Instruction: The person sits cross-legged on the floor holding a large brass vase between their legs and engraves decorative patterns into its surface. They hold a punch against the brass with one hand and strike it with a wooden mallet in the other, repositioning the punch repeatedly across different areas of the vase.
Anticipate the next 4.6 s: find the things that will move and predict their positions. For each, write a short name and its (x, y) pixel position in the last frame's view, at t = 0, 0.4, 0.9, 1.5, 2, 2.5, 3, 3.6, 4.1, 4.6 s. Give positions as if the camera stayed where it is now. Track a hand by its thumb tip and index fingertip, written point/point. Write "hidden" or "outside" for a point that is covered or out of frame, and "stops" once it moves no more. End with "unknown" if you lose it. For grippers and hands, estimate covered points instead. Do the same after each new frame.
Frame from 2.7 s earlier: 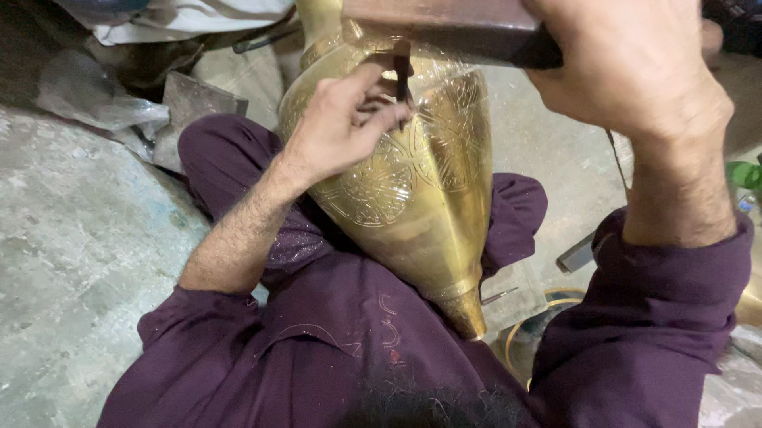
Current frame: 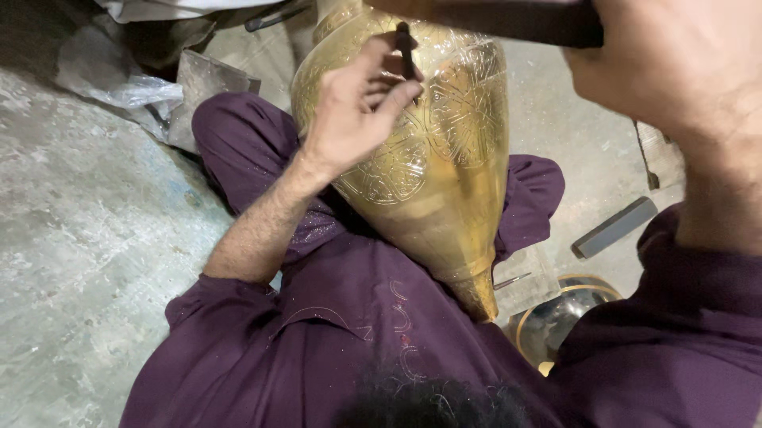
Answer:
dark metal engraving punch: (407, 59) (439, 40) (476, 73) (475, 100) (470, 81) (452, 54) (419, 35) (421, 40) (414, 30) (412, 39)
wooden bar mallet: (512, 18) (572, 93) (540, 128) (557, 139) (585, 99) (644, 38) outside outside (534, 52) outside
left hand: (406, 80)/(400, 33) (421, 71)/(441, 13) (445, 95)/(489, 72) (444, 113)/(492, 99) (442, 99)/(483, 76) (430, 81)/(452, 32) (416, 71)/(419, 19) (414, 71)/(419, 27) (417, 62)/(420, 16) (411, 70)/(402, 20)
right hand: (569, 35)/(602, 2) (539, 146)/(555, 124) (547, 158)/(571, 143) (541, 154)/(569, 148) (557, 130)/(586, 126) (591, 91)/(617, 67) (592, 19)/outside (590, 20)/outside (566, 84)/(592, 53) (566, 30)/(581, 2)

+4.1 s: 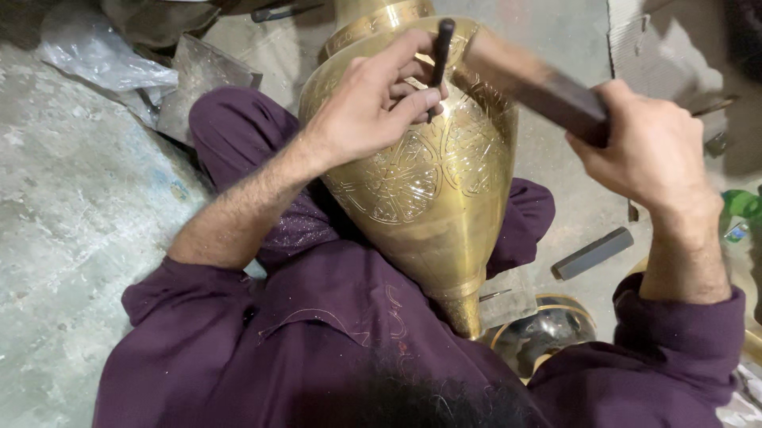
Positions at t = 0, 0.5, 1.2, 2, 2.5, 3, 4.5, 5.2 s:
dark metal engraving punch: (439, 62) (437, 70) (461, 76) (485, 121) (490, 74) (395, 106) (428, 70) (452, 71)
wooden bar mallet: (548, 93) (647, 54) (640, 48) (567, 144) (571, 139) (535, 89) (656, 39) (678, 61)
left hand: (438, 94)/(446, 48) (431, 100)/(429, 51) (446, 107)/(458, 63) (459, 136)/(506, 111) (465, 103)/(502, 60) (417, 112)/(392, 95) (432, 99)/(422, 68) (446, 102)/(453, 53)
right hand: (575, 128)/(602, 102) (584, 80)/(602, 57) (590, 74)/(613, 48) (557, 162)/(580, 153) (549, 168)/(576, 162) (598, 112)/(613, 104) (623, 62)/(630, 56) (620, 78)/(628, 60)

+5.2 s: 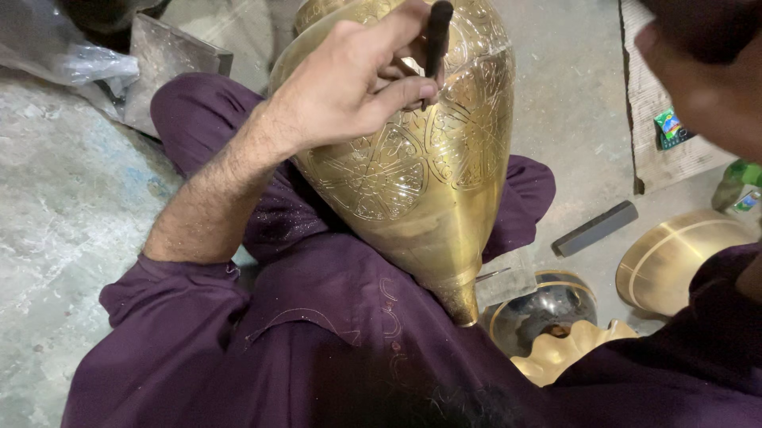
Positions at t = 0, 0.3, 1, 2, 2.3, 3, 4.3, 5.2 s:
dark metal engraving punch: (435, 50) (424, 64) (464, 42) (444, 47) (415, 54) (388, 94) (283, 55) (492, 82)
wooden bar mallet: (702, 26) (582, 24) (536, 90) (695, 43) (607, 33) (487, 44) (585, 102) (656, 132)
left hand: (429, 87)/(434, 29) (428, 91)/(421, 32) (441, 76)/(473, 16) (436, 82)/(447, 7) (412, 86)/(399, 22) (395, 104)/(375, 80) (325, 66)/(299, 36) (457, 107)/(506, 79)
right hand: (631, 49)/(642, 26) (631, 56)/(647, 26) (539, 140)/(569, 114) (628, 71)/(642, 76) (622, 68)/(626, 70) (617, 110)/(625, 95) (653, 154)/(674, 123) (562, 169)/(596, 156)

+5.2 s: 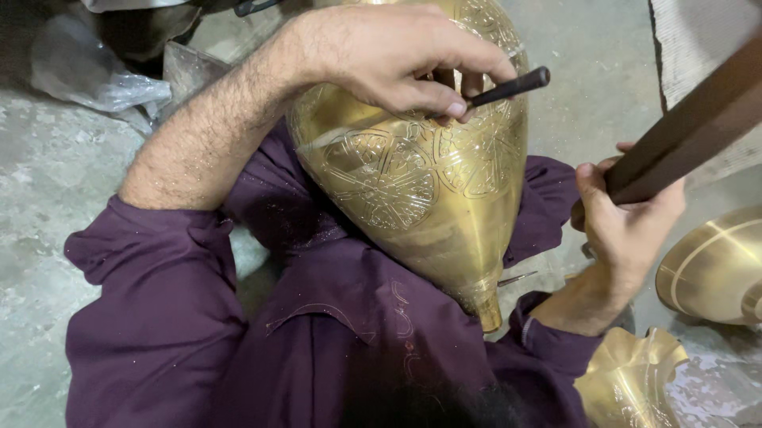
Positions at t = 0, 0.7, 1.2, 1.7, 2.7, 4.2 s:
large engraved brass vase: (417, 160) (417, 160) (411, 175) (410, 207) (418, 170) (405, 177)
dark metal engraving punch: (500, 92) (224, 49) (193, 149) (299, 158) (325, 130) (271, 121)
wooden bar mallet: (685, 131) (573, 179) (549, 196) (545, 202) (557, 193) (563, 199)
left hand: (466, 117)/(515, 88) (265, 59)/(241, 19) (219, 135)/(190, 124) (328, 172)/(311, 141) (328, 158)/(319, 94) (288, 145)/(273, 116)
right hand: (583, 172)/(620, 157) (535, 192)/(566, 183) (510, 202)/(528, 190) (507, 210)/(528, 198) (516, 194)/(536, 177) (519, 197)/(538, 183)

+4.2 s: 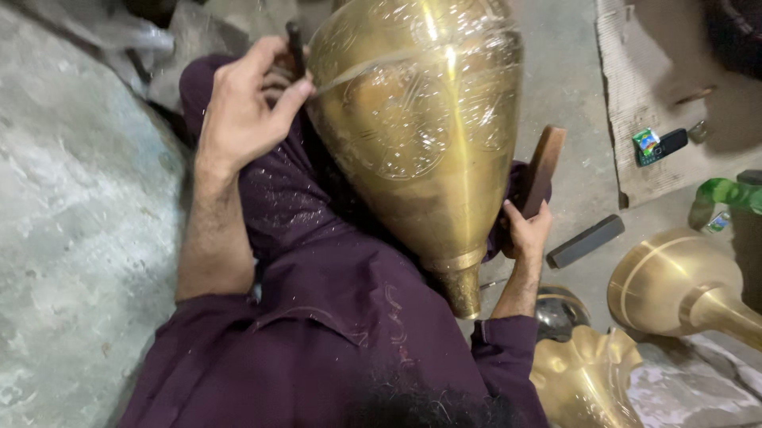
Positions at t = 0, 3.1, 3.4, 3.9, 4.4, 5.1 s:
large engraved brass vase: (419, 119) (424, 131) (426, 138) (431, 138) (425, 139) (425, 139)
dark metal engraving punch: (298, 53) hidden (281, 95) (348, 75) (445, 101) (456, 131)
wooden bar mallet: (538, 184) (518, 233) (521, 232) (543, 211) (534, 198) (519, 195)
right hand: (500, 182)/(516, 171) (483, 233)/(489, 230) (483, 234)/(493, 234) (501, 212)/(511, 211) (502, 201)/(510, 199) (511, 217)/(533, 198)

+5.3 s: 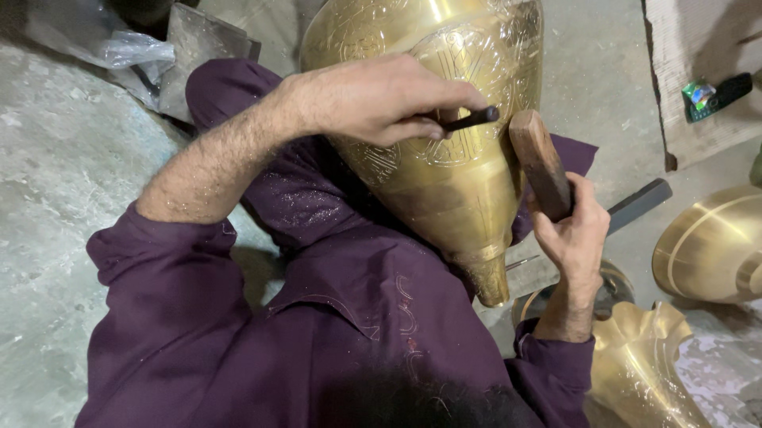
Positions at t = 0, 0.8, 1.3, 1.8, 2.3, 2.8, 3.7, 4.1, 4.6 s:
dark metal engraving punch: (467, 121) (478, 87) (489, 98) (491, 116) (492, 131) (485, 138) (479, 149) (477, 151) (470, 128)
wooden bar mallet: (543, 172) (542, 142) (649, 125) (595, 144) (552, 159) (577, 171) (604, 195) (580, 193) (561, 159)
left hand: (441, 141)/(487, 109) (461, 112)/(490, 64) (461, 120)/(506, 82) (460, 134)/(509, 109) (458, 143)/(507, 124) (453, 146)/(500, 135) (446, 155)/(496, 147) (442, 154)/(496, 149) (439, 141)/(487, 123)
right hand: (536, 197)/(564, 175) (543, 175)/(570, 155) (577, 163)/(604, 157) (562, 162)/(594, 148) (552, 181)/(583, 171) (545, 180)/(575, 173) (544, 184)/(573, 177) (537, 186)/(567, 183) (553, 171)/(580, 166)

